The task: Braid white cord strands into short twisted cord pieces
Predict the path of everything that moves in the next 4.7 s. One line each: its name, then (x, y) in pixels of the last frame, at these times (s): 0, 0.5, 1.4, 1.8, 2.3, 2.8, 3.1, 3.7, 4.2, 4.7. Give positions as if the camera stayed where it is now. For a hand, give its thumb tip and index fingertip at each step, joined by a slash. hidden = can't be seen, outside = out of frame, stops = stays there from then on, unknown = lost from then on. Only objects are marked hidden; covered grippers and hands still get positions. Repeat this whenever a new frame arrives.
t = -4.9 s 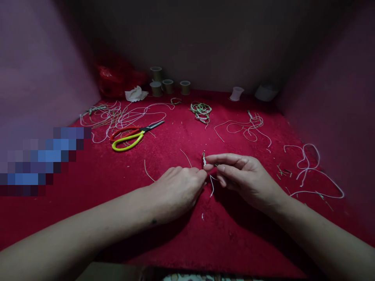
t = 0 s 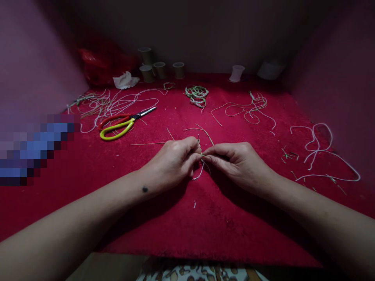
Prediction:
left hand: (200, 156)/(200, 162) (200, 159)/(206, 152) (203, 154)/(201, 159) (203, 154)/(201, 158) (203, 154)/(202, 158) (204, 155)/(202, 158) stops
right hand: (206, 159)/(201, 162) (208, 159)/(204, 163) (214, 165)/(212, 170) (206, 167)/(201, 168) (209, 170)/(208, 172) (211, 166)/(207, 166) (210, 166)/(205, 167) (199, 178)/(197, 179) (218, 174)/(217, 179) (214, 163)/(212, 165)

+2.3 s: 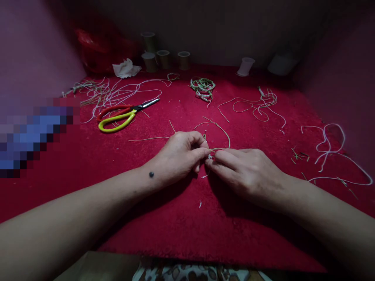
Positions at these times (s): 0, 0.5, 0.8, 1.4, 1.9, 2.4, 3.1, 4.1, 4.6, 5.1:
left hand: (210, 151)/(209, 155) (211, 151)/(209, 156) (210, 151)/(209, 156) (210, 152)/(210, 156) (209, 151)/(210, 156) (210, 153)/(210, 157) (212, 155)/(213, 162) (208, 157)/(210, 162) (212, 156)/(209, 162) (213, 155)/(211, 160)
right hand: (217, 168)/(214, 170) (218, 164)/(213, 164) (217, 164)/(211, 165) (206, 176)/(202, 177) (225, 172)/(224, 177) (222, 160)/(219, 163) (219, 150)/(219, 153) (219, 154)/(211, 157) (217, 153)/(216, 154) (217, 154)/(219, 159)

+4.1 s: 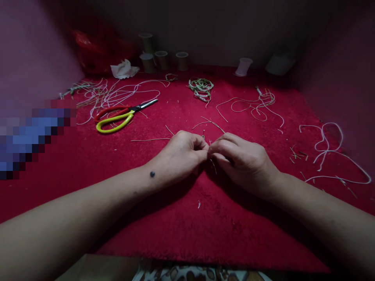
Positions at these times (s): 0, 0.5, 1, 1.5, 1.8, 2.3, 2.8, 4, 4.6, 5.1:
left hand: (207, 157)/(208, 162) (210, 156)/(207, 162) (211, 155)/(210, 160) stops
right hand: (217, 154)/(210, 157) (215, 153)/(214, 154) (216, 154)/(218, 159) (217, 153)/(218, 157) (216, 152)/(217, 156) (216, 152)/(218, 157) (217, 151)/(215, 151) (218, 152)/(217, 157) stops

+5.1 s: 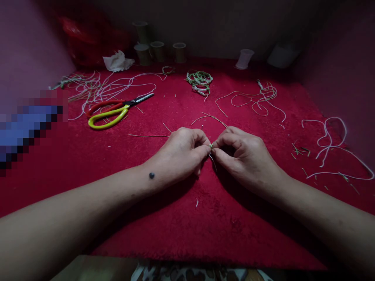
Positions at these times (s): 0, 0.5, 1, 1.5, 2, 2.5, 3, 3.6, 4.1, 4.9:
white and olive braided cord piece: (211, 148) (211, 151) (210, 153) (211, 152) (210, 150) (209, 149) (209, 150) (210, 148) (206, 140) (213, 147)
left hand: (211, 149)/(210, 155) (208, 151)/(209, 155) (205, 156)/(205, 163) (205, 156)/(203, 165) (208, 152)/(208, 157) (207, 152)/(209, 158) (207, 155)/(210, 155) (207, 150)/(213, 149) (223, 160)/(217, 161) (212, 146)/(216, 151)
right hand: (217, 149)/(214, 155) (226, 152)/(225, 155) (229, 147)/(229, 149) (229, 144)/(228, 147) (222, 157)/(215, 161) (215, 156)/(211, 154) (218, 150)/(213, 153) (217, 148)/(216, 153) (217, 147)/(219, 154) (220, 152)/(217, 155)

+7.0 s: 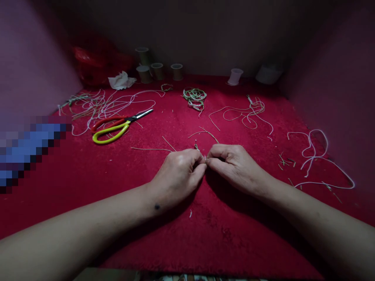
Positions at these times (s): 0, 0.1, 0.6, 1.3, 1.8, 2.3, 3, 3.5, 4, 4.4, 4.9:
left hand: (202, 164)/(204, 169) (203, 165)/(204, 170) (203, 164)/(204, 171) (201, 168)/(202, 173) (202, 167)/(201, 173) (199, 166)/(198, 175) (201, 165)/(201, 174) (197, 166)/(199, 172) (198, 165)/(200, 171) (195, 160)/(201, 160) (199, 166)/(198, 170)
right hand: (210, 160)/(213, 170) (209, 160)/(212, 170) (222, 159)/(212, 158) (220, 159)/(221, 163) (219, 159)/(212, 158) (209, 166)/(206, 166) (208, 165)/(206, 168) (208, 168)/(207, 170) (208, 166)/(207, 170) stops

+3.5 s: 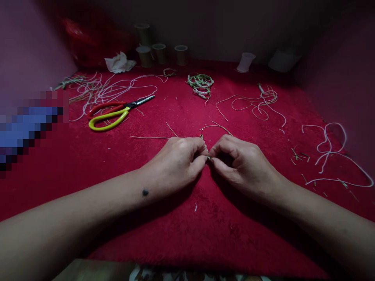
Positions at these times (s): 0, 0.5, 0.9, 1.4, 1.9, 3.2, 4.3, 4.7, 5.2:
left hand: (203, 158)/(204, 164) (204, 156)/(205, 162) (201, 151)/(207, 151) (205, 157)/(203, 162) (202, 156)/(200, 163) stops
right hand: (215, 160)/(213, 162) (214, 158)/(213, 162) (214, 156)/(215, 162) (215, 155)/(214, 162) (213, 156)/(215, 161) (227, 152)/(223, 154) (233, 145)/(234, 148) (223, 157)/(219, 157) (225, 152)/(224, 157)

